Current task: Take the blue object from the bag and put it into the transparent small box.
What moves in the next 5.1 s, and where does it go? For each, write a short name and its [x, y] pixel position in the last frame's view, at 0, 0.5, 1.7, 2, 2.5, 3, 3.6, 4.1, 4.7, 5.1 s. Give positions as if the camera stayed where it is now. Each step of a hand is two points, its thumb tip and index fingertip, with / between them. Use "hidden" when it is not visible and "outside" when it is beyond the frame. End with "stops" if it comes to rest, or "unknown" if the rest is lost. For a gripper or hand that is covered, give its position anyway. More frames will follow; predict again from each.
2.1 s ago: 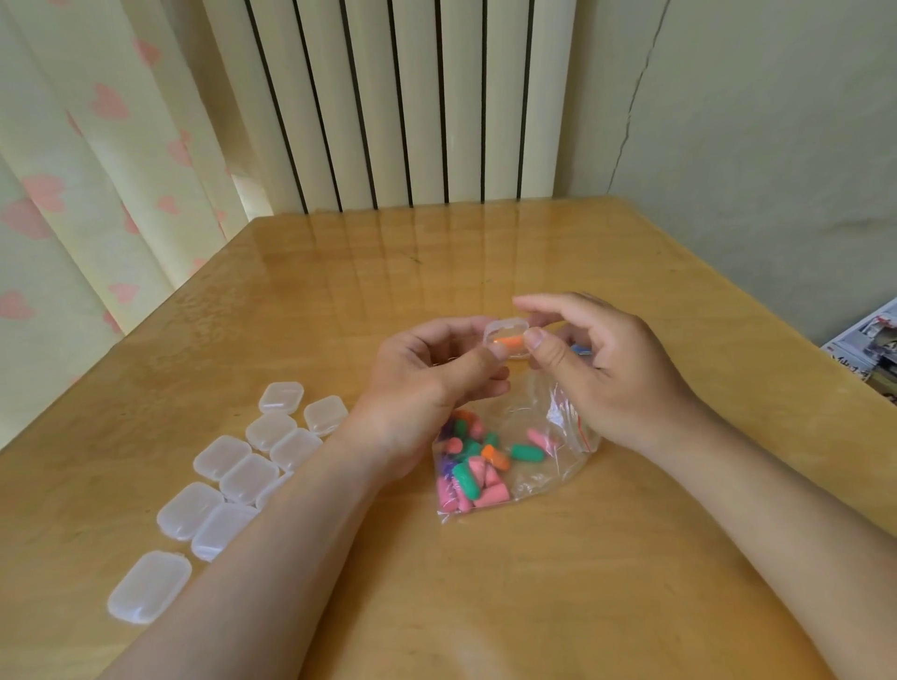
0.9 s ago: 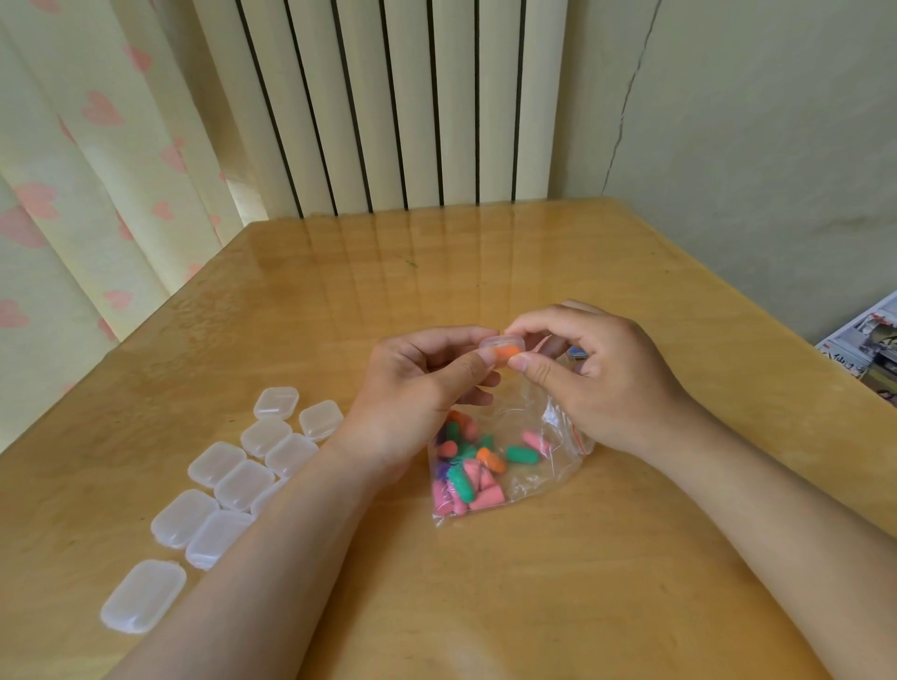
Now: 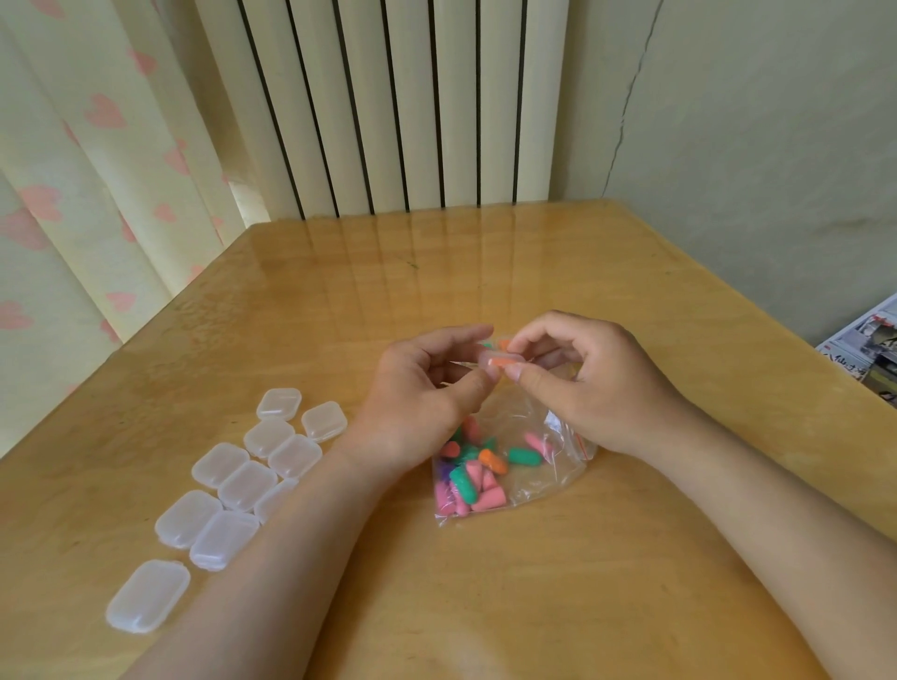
small clear box with orange earplugs: [500, 362] [484, 371] [446, 377] [448, 378] [448, 378] [448, 378] [448, 378] hidden hidden hidden
small clear hinged box: [324, 421] [324, 421] [324, 421] [328, 420] [336, 418] [399, 379] [503, 355] [484, 354] [468, 376] [467, 376]
clear zip bag of colorful earplugs: [505, 454] [505, 454] [505, 454] [505, 454] [505, 454] [505, 454] [500, 471] stops
orange foam earplug: [493, 461] [493, 461] [493, 461] [493, 461] [493, 461] [493, 461] [477, 484] stops
left hand: [502, 370]/[496, 330] [397, 346]/[416, 332] [388, 354]/[405, 339] [380, 350]/[390, 332] [334, 414]/[338, 375] [413, 382]/[406, 344] [513, 364]/[512, 324] [449, 319]/[454, 298] [456, 358]/[462, 327] [455, 357]/[462, 327]
right hand: [503, 367]/[506, 363] [484, 375]/[488, 370] [474, 380]/[446, 352] [480, 375]/[457, 360] [482, 383]/[458, 376] [480, 387]/[457, 386] [506, 367]/[492, 333] [507, 384]/[488, 343] [529, 394]/[569, 398] [501, 425]/[522, 461]

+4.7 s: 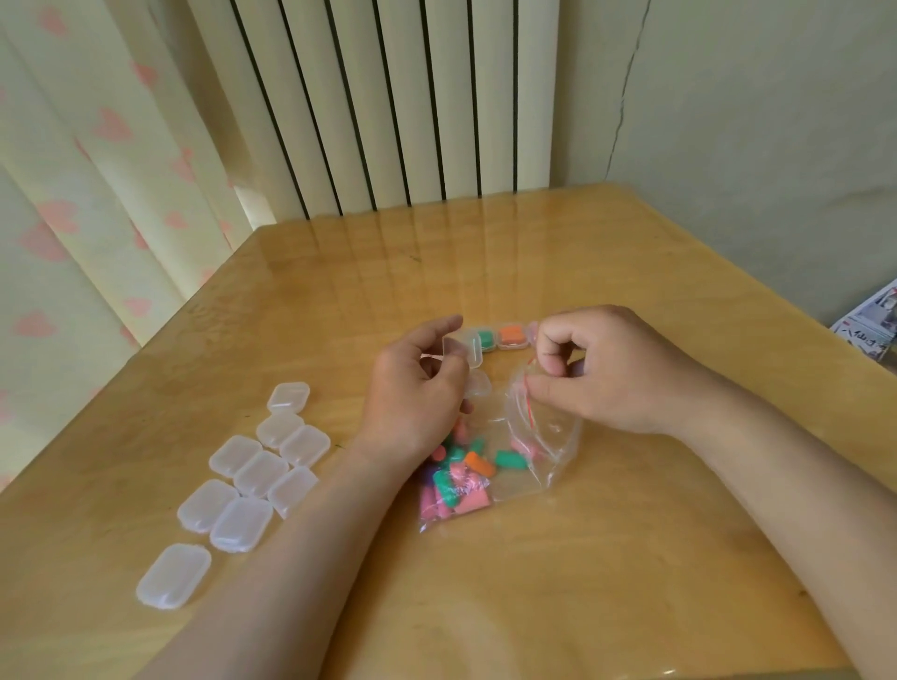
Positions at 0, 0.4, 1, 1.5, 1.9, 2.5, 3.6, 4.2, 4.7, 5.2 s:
small clear hinged box: [467, 363] [466, 363] [464, 363] [464, 361] [459, 356] [470, 344] [493, 356] [494, 351] [498, 346] [471, 342]
orange foam earplug: [479, 464] [482, 469] [476, 467] [469, 462] [478, 437] [526, 366] [494, 367] [498, 362] [502, 356] [478, 349]
left hand: [454, 346]/[460, 316] [454, 345]/[460, 316] [450, 354]/[457, 316] [449, 352]/[456, 314] [447, 351]/[449, 306] [467, 357]/[461, 290] [477, 362]/[489, 303] [495, 364]/[484, 300] [491, 355]/[487, 338] [471, 348]/[468, 341]
right hand: [527, 378]/[564, 380] [500, 408]/[519, 442] [487, 452]/[476, 460] [494, 461]/[483, 462] [509, 430]/[491, 431] [524, 372]/[501, 371] [502, 362]/[507, 364] [497, 360]/[512, 353] [510, 349]/[517, 350] [533, 402]/[554, 417]

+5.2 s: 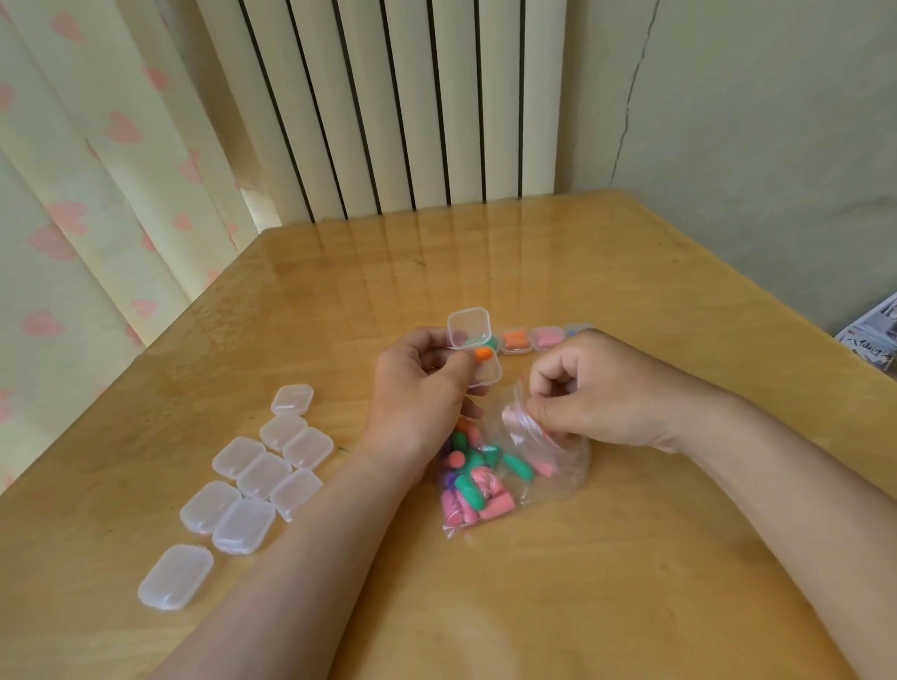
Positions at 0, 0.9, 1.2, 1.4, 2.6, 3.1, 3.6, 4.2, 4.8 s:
small clear hinged box: [475, 346] [444, 354] [449, 354] [451, 355] [453, 349] [448, 350] [452, 349] [460, 333] [469, 348]
clear zip bag of colorful earplugs: [509, 460] [492, 455] [494, 458] [495, 459] [494, 451] [491, 455] [490, 453] [488, 443] [492, 432]
orange foam earplug: [482, 353] [455, 368] hidden hidden hidden hidden hidden [470, 342] [477, 359]
orange foam earplug: hidden hidden hidden hidden hidden [477, 429] [469, 418] [485, 407] [501, 396]
left hand: [475, 352]/[472, 345] [432, 354]/[438, 357] [435, 358]/[443, 360] [442, 357]/[447, 361] [450, 353]/[454, 353] [445, 350]/[447, 352] [445, 348]/[451, 351] [455, 343]/[454, 336] [461, 355]/[465, 347]
right hand: [537, 407]/[558, 423] [535, 428]/[497, 432] [532, 435]/[502, 441] [518, 422]/[492, 438] [495, 415]/[481, 407] [504, 432]/[494, 440] [503, 429]/[489, 433] [508, 423]/[493, 417] [528, 391]/[495, 392]

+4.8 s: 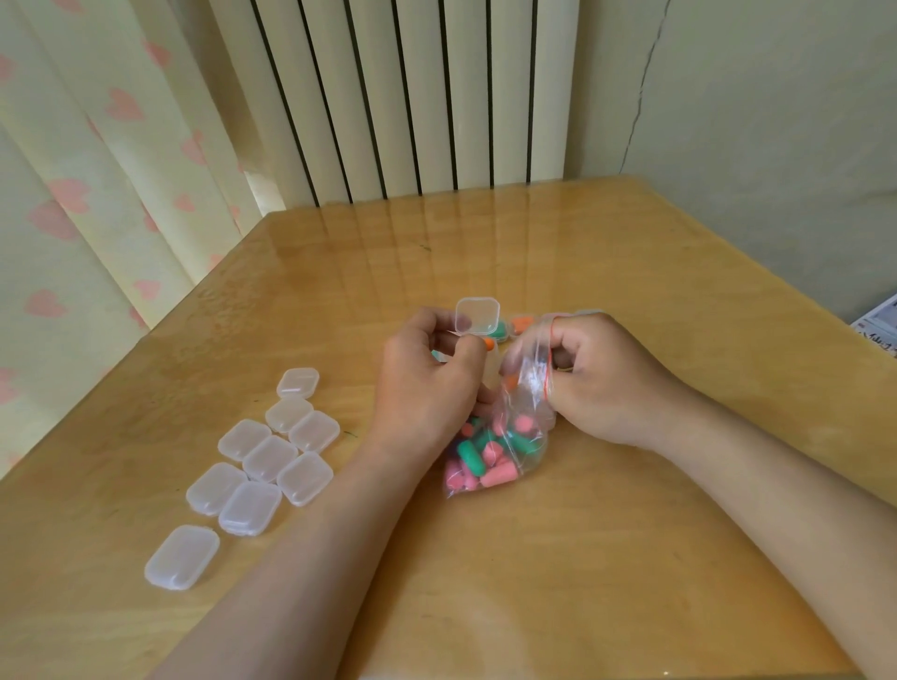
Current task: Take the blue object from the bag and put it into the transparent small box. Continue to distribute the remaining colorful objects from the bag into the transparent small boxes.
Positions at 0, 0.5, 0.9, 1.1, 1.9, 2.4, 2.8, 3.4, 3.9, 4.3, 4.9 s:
small clear hinged box: [479, 332] [471, 330] [469, 317] [481, 322] [491, 324] [490, 323] [498, 323] [511, 321] [515, 326] [512, 325] [518, 331]
clear zip bag of colorful earplugs: [502, 418] [511, 398] [532, 378] [539, 374] [528, 419] stops
orange foam earplug: [488, 344] [481, 341] [477, 325] [487, 331] [497, 332] [497, 332] [505, 332] hidden hidden hidden hidden
orange foam earplug: [512, 381] [536, 346] [583, 277] [589, 266] [501, 346] [500, 345] [505, 345] [517, 321] [518, 326] [516, 323] [518, 331]
left hand: [471, 339]/[475, 332] [462, 338]/[469, 331] [465, 327]/[461, 316] [475, 332]/[473, 321] [480, 333]/[483, 324] [481, 335]/[484, 322] [488, 331]/[495, 318] [503, 330]/[505, 309] [500, 332]/[511, 322] [500, 327]/[510, 320] [505, 339]/[516, 327]
right hand: [539, 377]/[506, 377] [568, 343]/[543, 347] [597, 280]/[592, 261] [609, 259]/[604, 247] [520, 343]/[506, 338] [522, 342]/[504, 306] [512, 356]/[514, 261] [526, 324]/[519, 297] [528, 325]/[515, 316] [519, 335]/[507, 309] [518, 342]/[512, 325]

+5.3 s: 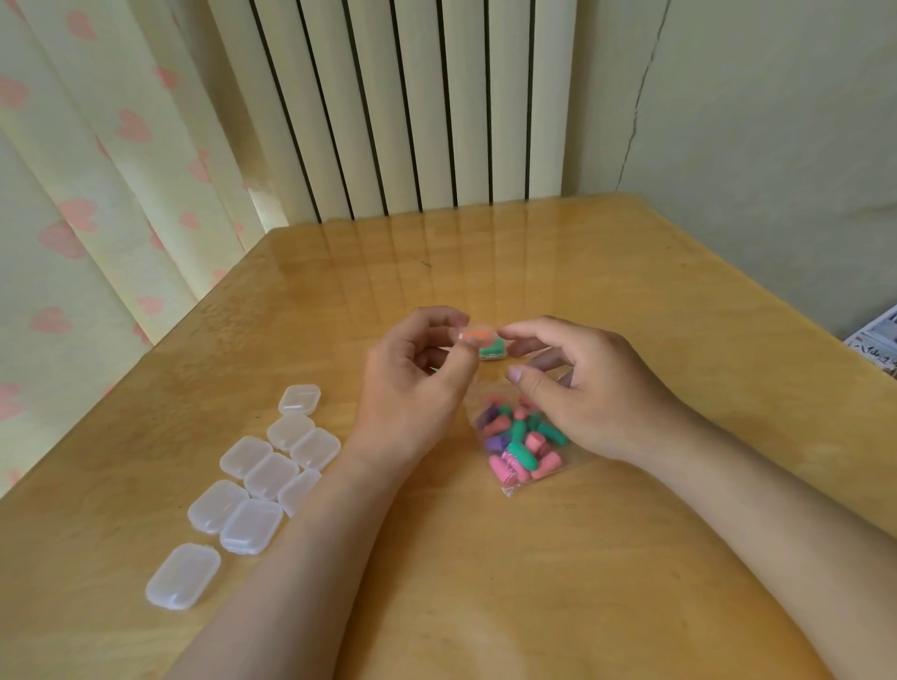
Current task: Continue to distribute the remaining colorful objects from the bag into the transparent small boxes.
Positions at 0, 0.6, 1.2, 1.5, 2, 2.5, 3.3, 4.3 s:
small clear hinged box: [478, 336] [491, 355] [491, 365] [499, 370] [497, 370] stops
clear zip bag of colorful earplugs: [526, 435] [546, 463] [551, 475] stops
orange foam earplug: [479, 338] [491, 358] [492, 368] stops
left hand: [475, 333]/[474, 326] [485, 359]/[482, 345] [474, 368]/[467, 318] [453, 379]/[460, 361] [443, 380]/[459, 368] [445, 384]/[462, 372] [447, 384]/[464, 375] [370, 353]/[373, 332]
right hand: [511, 368]/[493, 330] [518, 365]/[504, 342] [507, 365]/[499, 358] [513, 369]/[511, 371] [513, 372]/[502, 364] [508, 368]/[498, 357] [508, 368]/[503, 364] [523, 368]/[507, 374]

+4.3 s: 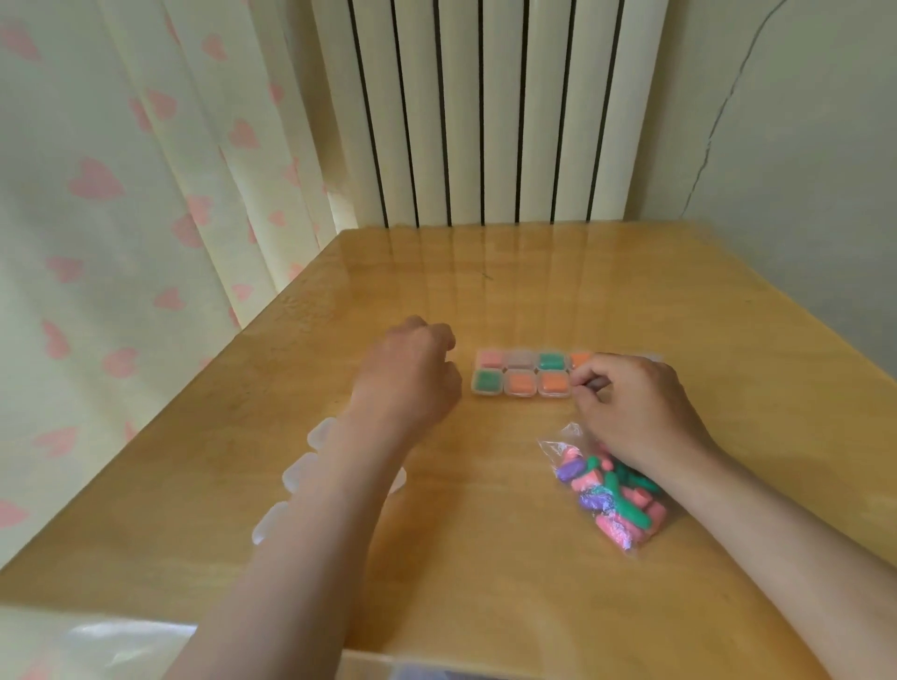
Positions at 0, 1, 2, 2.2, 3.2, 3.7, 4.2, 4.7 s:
small clear hinged box: hidden [572, 358] [589, 372] [572, 372] [562, 378] [547, 373] [558, 394] [576, 412]
clear zip bag of colorful earplugs: [611, 488] [611, 488] [611, 488] [611, 488] [593, 475] [602, 434] [606, 469] [612, 474]
left hand: [444, 356]/[447, 337] [579, 380]/[579, 323] [583, 380]/[581, 376] [538, 341]/[549, 340] [545, 361]/[559, 353] [525, 351]/[545, 343] [534, 368]/[558, 365] [561, 381]/[578, 383]
right hand: [584, 386]/[568, 390] [596, 352]/[585, 360] [581, 386]/[584, 348] [579, 403]/[574, 340] [616, 408]/[597, 386] [645, 419]/[645, 380] [616, 436]/[602, 442] [612, 469]/[608, 461]

